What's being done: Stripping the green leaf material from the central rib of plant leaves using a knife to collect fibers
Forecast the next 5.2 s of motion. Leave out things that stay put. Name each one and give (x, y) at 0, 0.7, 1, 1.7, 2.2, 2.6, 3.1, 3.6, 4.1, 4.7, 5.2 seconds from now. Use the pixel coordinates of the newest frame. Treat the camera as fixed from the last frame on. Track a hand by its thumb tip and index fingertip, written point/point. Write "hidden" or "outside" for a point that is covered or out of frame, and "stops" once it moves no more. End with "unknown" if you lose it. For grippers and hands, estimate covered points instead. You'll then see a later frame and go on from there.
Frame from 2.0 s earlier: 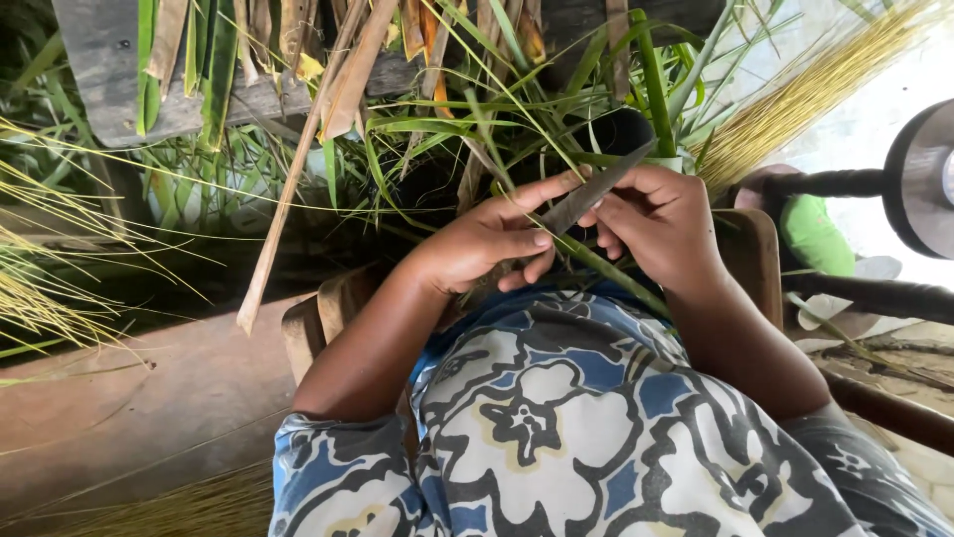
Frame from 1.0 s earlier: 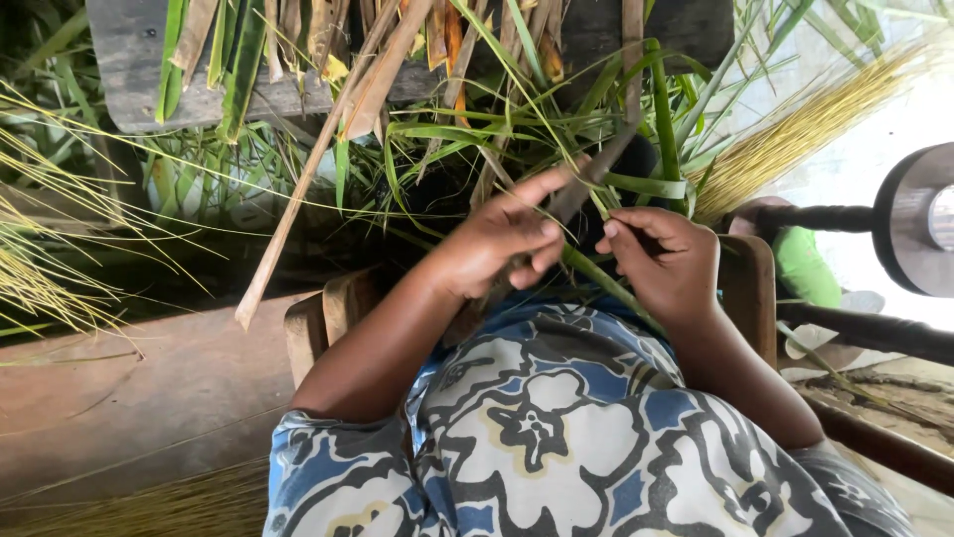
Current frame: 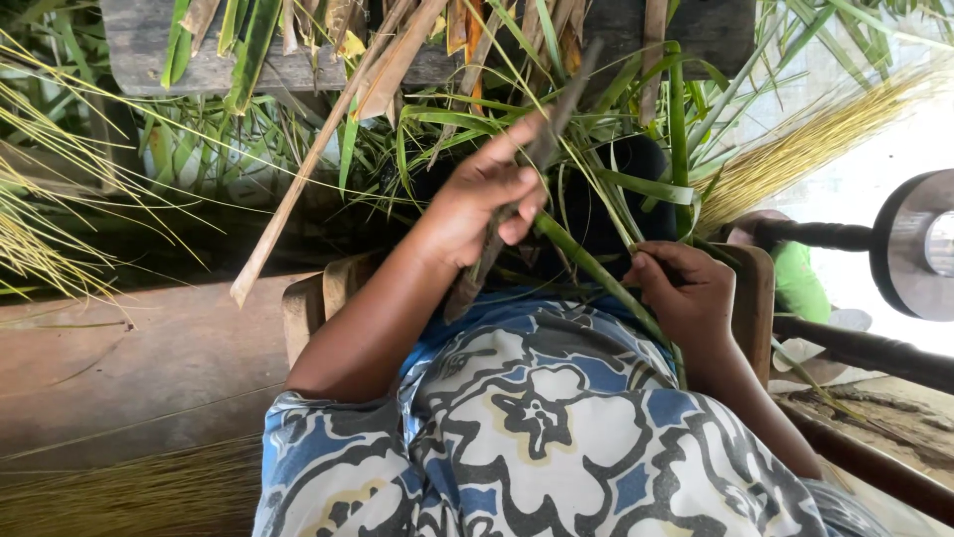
long knife: (525, 179) (592, 214) (527, 179) (586, 216) (534, 189) (536, 187) (585, 224) (585, 220) (538, 187) (574, 213) (468, 161)
thin palm leaf rib: (549, 119) (550, 117) (541, 125) (566, 115) (552, 126) (556, 114) (562, 125) (568, 113) (541, 119) (566, 111) (532, 124)
left hand: (528, 174)/(538, 112) (569, 233)/(594, 175) (535, 183)/(546, 118) (574, 234)/(600, 170) (538, 192)/(552, 134) (537, 195)/(551, 125) (569, 248)/(604, 185) (568, 242)/(602, 186) (534, 197)/(550, 141) (560, 233)/(590, 173) (475, 157)/(472, 87)
right hand: (637, 255)/(642, 247) (613, 211)/(608, 209) (618, 223)/(613, 209) (613, 202)/(607, 193) (606, 237)/(611, 227) (609, 217)/(596, 207) (605, 201)/(591, 213) (610, 208)/(597, 218) (610, 235)/(596, 243) (611, 222)/(592, 229) (612, 197)/(599, 207)

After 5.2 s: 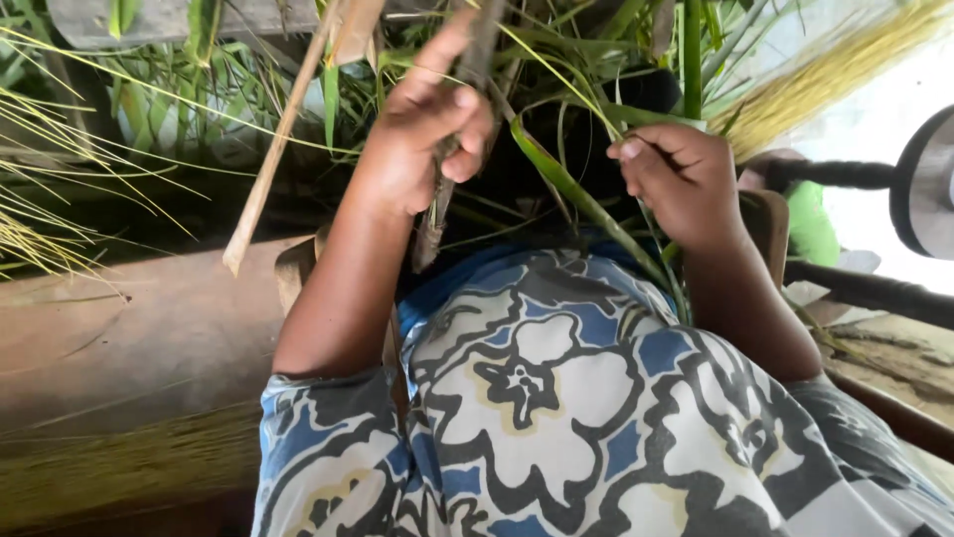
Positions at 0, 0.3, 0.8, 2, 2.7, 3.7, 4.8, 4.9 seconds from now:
long knife: (465, 104) (530, 125) (449, 105) (529, 125) (549, 156) (536, 127) (437, 86) (424, 85)
thin palm leaf rib: (537, 57) (564, 36) (480, 65) (508, 43) (504, 33) (531, 61) (548, 75) (574, 33)
left hand: (473, 98)/(467, 13) (526, 155)/(541, 71) (465, 97)/(461, 26) (522, 144)/(543, 87) (549, 165)/(568, 101) (531, 141)/(544, 81) (434, 67)/(427, 11) (421, 67)/(407, 21)
right hand: (628, 139)/(612, 151) (596, 126)/(577, 132) (565, 149)/(556, 139) (582, 176)/(574, 194) (608, 153)/(590, 152) (622, 181)/(602, 176) (645, 168)/(632, 171) (655, 167)/(640, 172)

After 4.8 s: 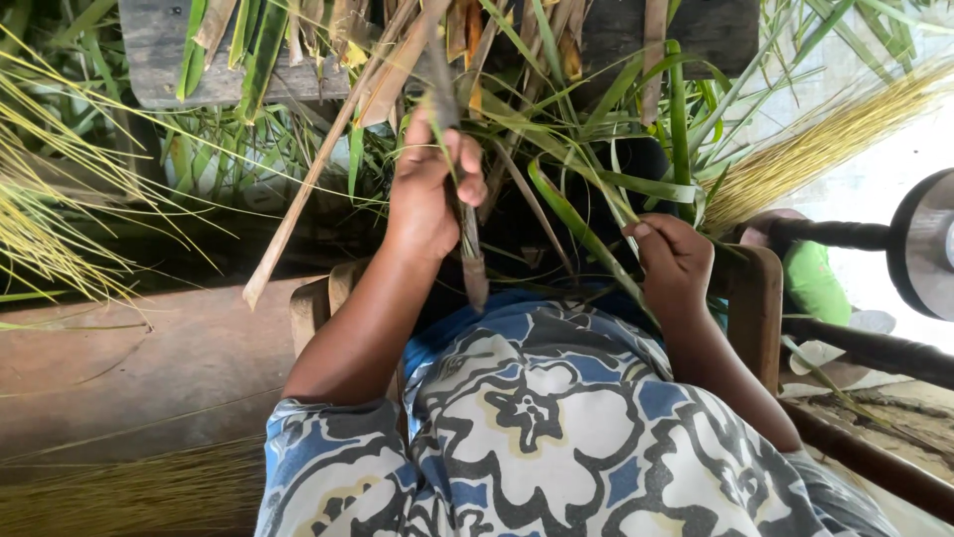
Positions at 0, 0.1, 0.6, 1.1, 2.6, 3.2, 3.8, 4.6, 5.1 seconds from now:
long knife: (450, 149) (440, 148) (520, 184) (558, 220) (549, 215) (511, 181) (562, 228) (528, 189) (546, 205)
thin palm leaf rib: (549, 142) (571, 108) (691, 159) (711, 214) (676, 321) (677, 327) (699, 311) (692, 312) (715, 302)
left hand: (448, 134)/(444, 89) (437, 133)/(427, 96) (520, 184)/(527, 139) (560, 223)/(575, 183) (544, 225)/(568, 183) (518, 174)/(527, 130) (561, 240)/(588, 182) (532, 190)/(533, 126) (545, 216)/(556, 158)
right hand: (638, 224)/(626, 227) (647, 223)/(634, 228) (664, 184)/(659, 171) (602, 189)/(619, 191) (603, 219)/(598, 222) (603, 229)/(602, 235) (616, 224)/(625, 224) (607, 244)/(618, 242) (629, 230)/(631, 228)

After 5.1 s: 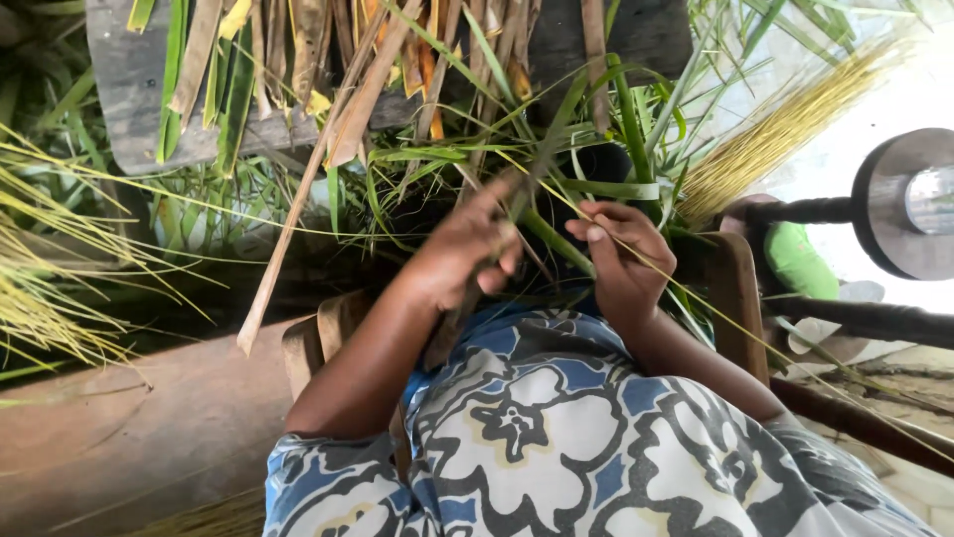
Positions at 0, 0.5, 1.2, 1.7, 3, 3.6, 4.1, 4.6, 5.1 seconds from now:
long knife: (510, 216) (501, 224) (531, 244) (486, 221) (513, 236) (489, 218) (460, 190) (528, 252) (480, 220)
thin palm leaf rib: (678, 286) (671, 297) (656, 316) (656, 307) (644, 303) (680, 269) (678, 275) (632, 301) (634, 325)
left hand: (509, 227)/(514, 172) (503, 227)/(511, 173) (525, 258)/(544, 200) (488, 212)/(497, 168) (508, 239)/(523, 184) (497, 219)/(498, 159) (467, 192)/(452, 137) (531, 259)/(549, 207) (486, 216)/(493, 170)
right hand: (589, 230)/(591, 227) (585, 244)/(593, 237) (569, 244)/(580, 245) (582, 245)/(589, 245) (580, 248)/(588, 250) (610, 230)/(613, 233) (607, 235)/(612, 239) (568, 242)/(579, 239) (565, 251)/(566, 256)

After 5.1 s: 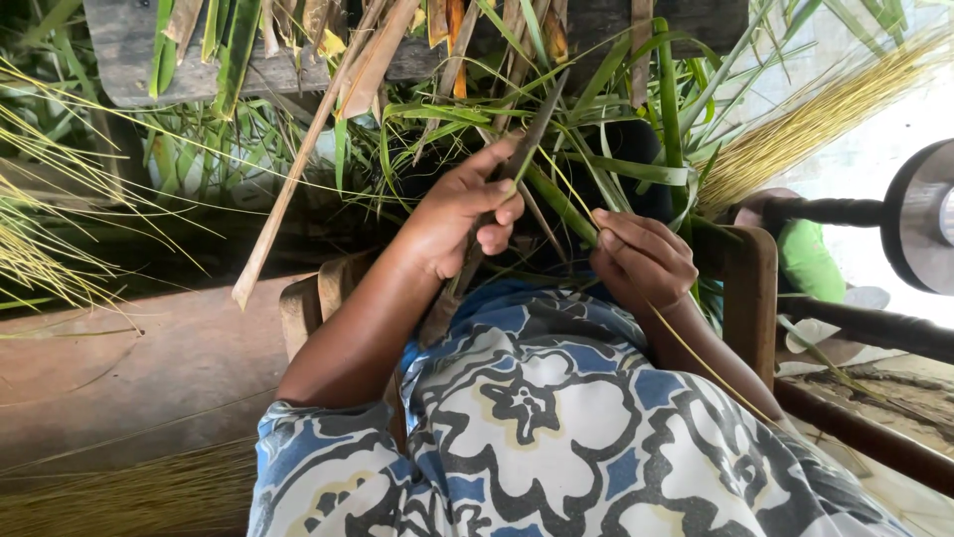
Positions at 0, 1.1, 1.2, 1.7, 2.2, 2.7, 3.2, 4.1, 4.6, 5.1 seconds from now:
long knife: (504, 191) (532, 220) (522, 200) (528, 187) (539, 186) (564, 198) (576, 227) (581, 220) (566, 210) (559, 198)
thin palm leaf rib: (660, 319) (690, 263) (695, 258) (608, 192) (596, 188) (582, 139) (614, 166) (637, 166) (611, 142) (591, 138)
left hand: (512, 187)/(523, 136) (535, 203)/(545, 171) (535, 198)/(545, 160) (530, 194)/(542, 145) (547, 196)/(552, 136) (567, 214)/(567, 145) (364, 123)/(505, 101) (563, 239)/(570, 238) (560, 221)/(568, 233) (554, 215)/(553, 226)
right hand: (594, 233)/(595, 239) (633, 193)/(635, 187) (633, 190)/(632, 189) (608, 267)/(594, 244) (618, 213)/(600, 209) (590, 162)/(598, 202) (618, 176)/(619, 206) (632, 169)/(633, 208) (612, 166)/(617, 202) (597, 163)/(594, 193)

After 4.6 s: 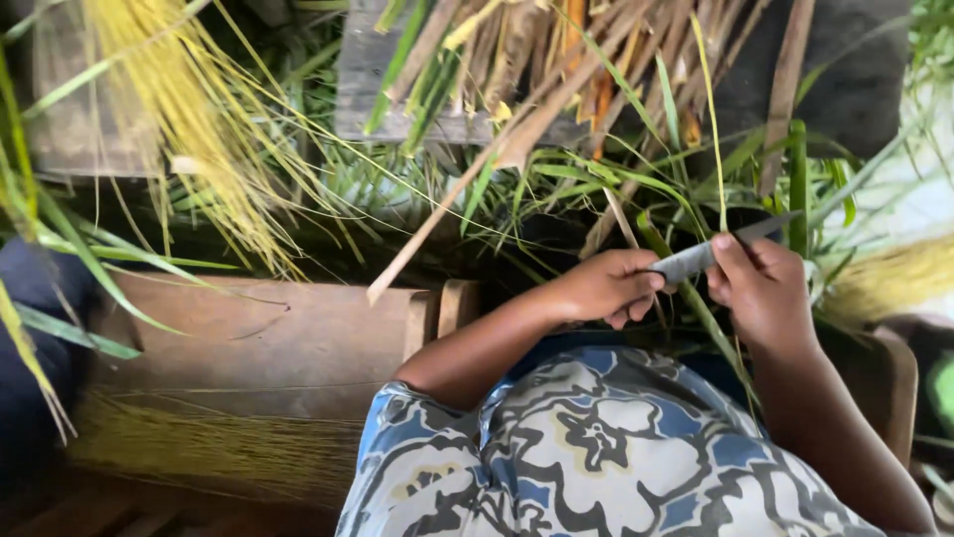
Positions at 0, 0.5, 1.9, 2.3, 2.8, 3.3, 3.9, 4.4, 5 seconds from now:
long knife: (668, 270) (663, 259) (660, 263) (614, 209) (598, 194) (618, 206) (664, 261) (612, 206) (645, 262)
thin palm leaf rib: (723, 216) (704, 210) (655, 194) (647, 209) (723, 173) (621, 170) (638, 162) (621, 172) (703, 258)
left hand: (661, 279)/(667, 292) (655, 273)/(652, 283) (652, 272)/(677, 223) (611, 216)/(624, 179) (598, 206)/(607, 163) (616, 222)/(627, 177) (656, 275)/(678, 221) (609, 215)/(617, 173) (653, 279)/(648, 274)
right hand: (721, 238)/(720, 271) (705, 233)/(699, 259) (698, 264)/(699, 256) (705, 280)/(707, 271) (753, 271)/(740, 264) (700, 275)/(684, 268) (692, 251)/(685, 243) (732, 278)/(724, 270) (782, 239)/(759, 243)

